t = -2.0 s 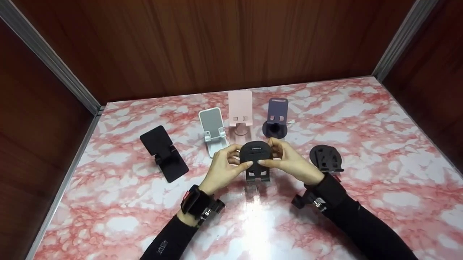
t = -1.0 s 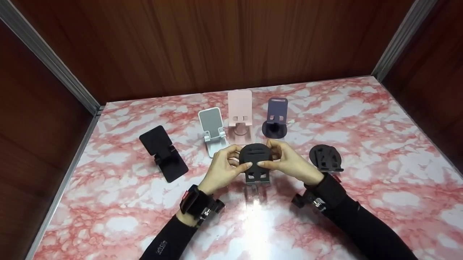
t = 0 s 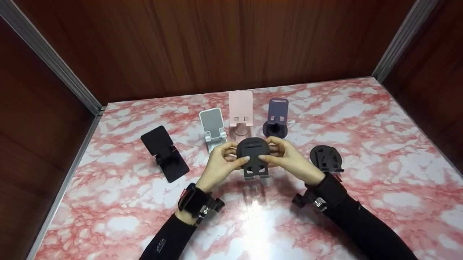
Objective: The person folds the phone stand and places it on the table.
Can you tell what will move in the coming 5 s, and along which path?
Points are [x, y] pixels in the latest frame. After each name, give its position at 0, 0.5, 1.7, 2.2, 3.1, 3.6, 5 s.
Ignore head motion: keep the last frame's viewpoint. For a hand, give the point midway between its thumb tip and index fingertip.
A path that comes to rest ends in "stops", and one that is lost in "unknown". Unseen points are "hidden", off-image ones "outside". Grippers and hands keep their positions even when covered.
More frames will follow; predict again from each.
dark gray round-base phone stand: [253, 156] [254, 156] [268, 150] [289, 141] [320, 132] stops
left hand: [251, 152] [251, 152] [248, 140] [246, 144] [235, 150] stops
right hand: [263, 151] [263, 150] [278, 142] [300, 133] [331, 125] [327, 124] [330, 129]

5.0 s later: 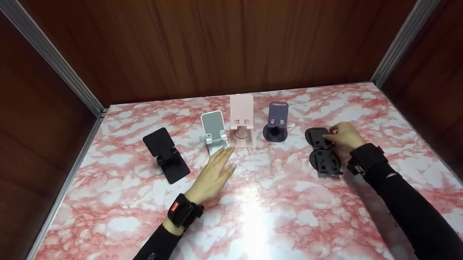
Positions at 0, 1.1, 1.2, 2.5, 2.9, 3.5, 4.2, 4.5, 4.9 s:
purple phone stand: [276, 122] [276, 122] [276, 122] [276, 122] [276, 124] [276, 127] [272, 136] [269, 141] [265, 146]
left hand: [238, 154] [238, 153] [238, 154] [243, 159] [244, 161] [244, 161] [243, 160] [241, 159] [238, 153]
right hand: [329, 133] [313, 118] [312, 118] [290, 116] [287, 118] [286, 119] [283, 128] [282, 132] [276, 136]

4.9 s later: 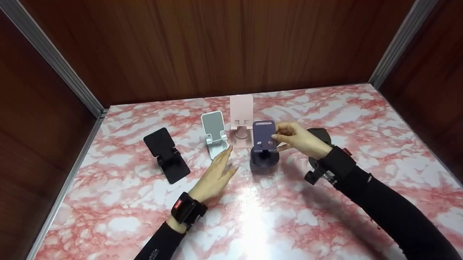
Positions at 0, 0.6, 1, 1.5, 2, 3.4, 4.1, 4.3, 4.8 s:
purple phone stand: [265, 145] [260, 146] [258, 147] [254, 149] [251, 150] [246, 152] [247, 153] [247, 154] [249, 156]
left hand: [238, 153] [239, 146] [238, 144] [242, 150] [242, 153] [237, 148] [233, 144] stops
right hand: [275, 136] [270, 138] [269, 141] [266, 143] [263, 144] [262, 149] [262, 154] stops

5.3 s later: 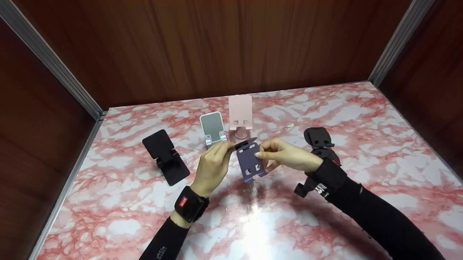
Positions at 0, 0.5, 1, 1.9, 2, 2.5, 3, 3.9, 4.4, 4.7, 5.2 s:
left hand: [237, 146] [234, 146] [237, 146] [239, 151] [239, 152] [240, 152] [240, 147] [247, 151] stops

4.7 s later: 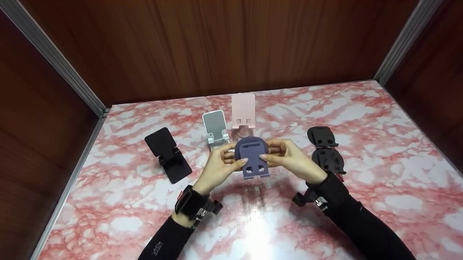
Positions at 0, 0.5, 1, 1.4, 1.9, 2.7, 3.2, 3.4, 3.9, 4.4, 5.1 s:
purple phone stand: [252, 156] [253, 157] [254, 157] [255, 158] [269, 144] [288, 131] [292, 133] [293, 134] stops
left hand: [250, 152] [250, 153] [251, 155] [252, 154] [244, 139] [246, 147] [247, 152] stops
right hand: [262, 152] [263, 153] [263, 152] [265, 152] [280, 138] [296, 124] [300, 123] [302, 122] [301, 126] [300, 128] [297, 125]

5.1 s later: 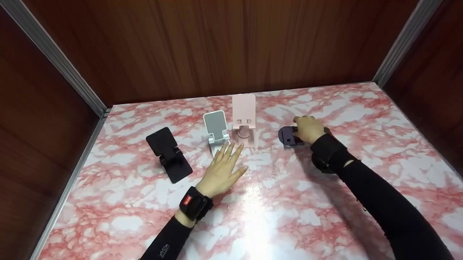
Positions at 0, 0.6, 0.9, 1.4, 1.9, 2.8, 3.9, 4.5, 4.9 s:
white phone stand with gray pad: [218, 132] [218, 132] [218, 132] [218, 132] [218, 132] [217, 135] [223, 138] [241, 143] [249, 147]
right hand: [297, 126] [288, 124] [287, 127] [280, 138] [270, 147] [260, 151] [260, 151] [258, 152] [257, 156]

